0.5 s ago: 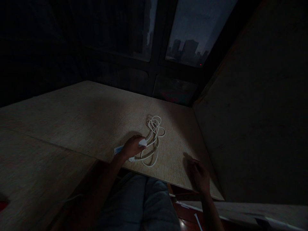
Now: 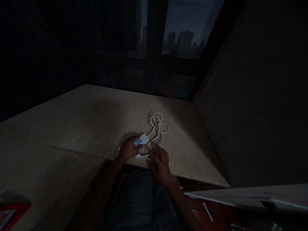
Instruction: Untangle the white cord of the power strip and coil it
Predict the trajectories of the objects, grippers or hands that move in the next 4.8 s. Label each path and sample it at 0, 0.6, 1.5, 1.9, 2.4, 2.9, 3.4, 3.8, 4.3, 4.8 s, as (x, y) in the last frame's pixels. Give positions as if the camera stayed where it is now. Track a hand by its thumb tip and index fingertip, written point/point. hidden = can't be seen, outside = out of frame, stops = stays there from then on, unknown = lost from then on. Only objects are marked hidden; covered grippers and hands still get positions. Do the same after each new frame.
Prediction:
white power strip with cord: (135, 144) (109, 143) (104, 145) stops
left hand: (142, 144)/(141, 136) (117, 144)/(117, 137) (159, 141)/(161, 135) (160, 145)/(161, 140) stops
right hand: (155, 163)/(151, 152) (178, 145)/(173, 140) (178, 149)/(186, 139) (181, 148)/(185, 141) (181, 149)/(183, 141) stops

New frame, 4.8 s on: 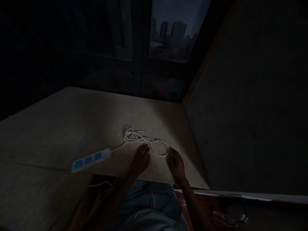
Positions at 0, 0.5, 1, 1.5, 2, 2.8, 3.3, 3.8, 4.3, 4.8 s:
white power strip with cord: (91, 160) (91, 160) (91, 160) (91, 160) (92, 160) (98, 157) (98, 156) (99, 156) (101, 155) (102, 155)
left hand: (149, 155)/(150, 148) (148, 155)/(150, 149) (148, 154)/(150, 150) (146, 153)/(149, 151) (153, 146)/(156, 143) (155, 136)/(155, 135) (160, 141)/(158, 138) (158, 138)/(156, 136) (161, 145)/(164, 144) (167, 146)/(168, 147)
right hand: (170, 157)/(170, 149) (170, 158)/(170, 149) (169, 157)/(171, 149) (171, 160)/(173, 153) (172, 160)/(173, 152) (173, 159)/(174, 152) (170, 154)/(170, 148) (172, 149)/(172, 144) (173, 141)/(177, 138) (179, 143)/(178, 143)

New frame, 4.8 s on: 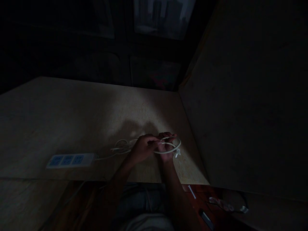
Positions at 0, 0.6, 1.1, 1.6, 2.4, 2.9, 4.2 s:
left hand: (160, 141)/(162, 143) (130, 125)/(130, 125) (142, 125)/(142, 119) (134, 128)/(133, 125) (132, 148)/(132, 148) (133, 146)/(133, 144) (132, 163)/(129, 155)
right hand: (175, 137)/(174, 137) (174, 141)/(175, 138) (175, 149)/(175, 146) unknown

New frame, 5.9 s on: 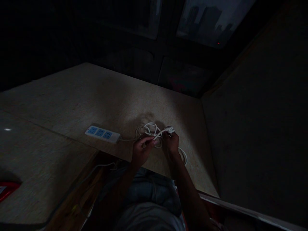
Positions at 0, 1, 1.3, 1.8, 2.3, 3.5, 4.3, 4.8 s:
left hand: (155, 141)/(155, 139) (159, 72)/(159, 80) (197, 112)/(193, 114) (166, 130)/(168, 126) (139, 134)/(139, 135) (131, 136)/(134, 131) (127, 135)/(129, 129) (128, 133)/(130, 129)
right hand: (164, 131)/(162, 131) (162, 144)/(161, 137) (173, 139)/(177, 127) (187, 133)/(187, 131) (184, 129)/(181, 126) (183, 137)/(184, 135) (153, 136)/(150, 131) (158, 144)/(156, 140)

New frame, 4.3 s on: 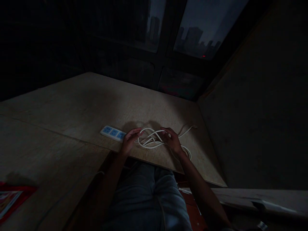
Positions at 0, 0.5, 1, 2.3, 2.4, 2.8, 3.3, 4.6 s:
white power strip with cord: (115, 133) (116, 134) (117, 133) (117, 134) (117, 133) (121, 135) stops
right hand: (163, 132)/(160, 129) (168, 141)/(165, 138) (168, 142)/(165, 139) (170, 142)/(166, 139) (169, 142)/(166, 139) (171, 141)/(169, 138) (171, 141)/(172, 132) (173, 150)/(169, 145)

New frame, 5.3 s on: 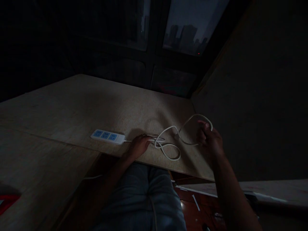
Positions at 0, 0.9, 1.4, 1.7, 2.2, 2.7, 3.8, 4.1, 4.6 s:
white power strip with cord: (108, 137) (104, 136) (104, 136) (105, 136) (103, 137) (99, 142) stops
left hand: (150, 142)/(153, 140) (140, 126)/(138, 128) (147, 138)/(146, 130) (144, 140)/(145, 133) (139, 135)/(140, 131) (138, 134)/(138, 129) (139, 135)/(140, 134) stops

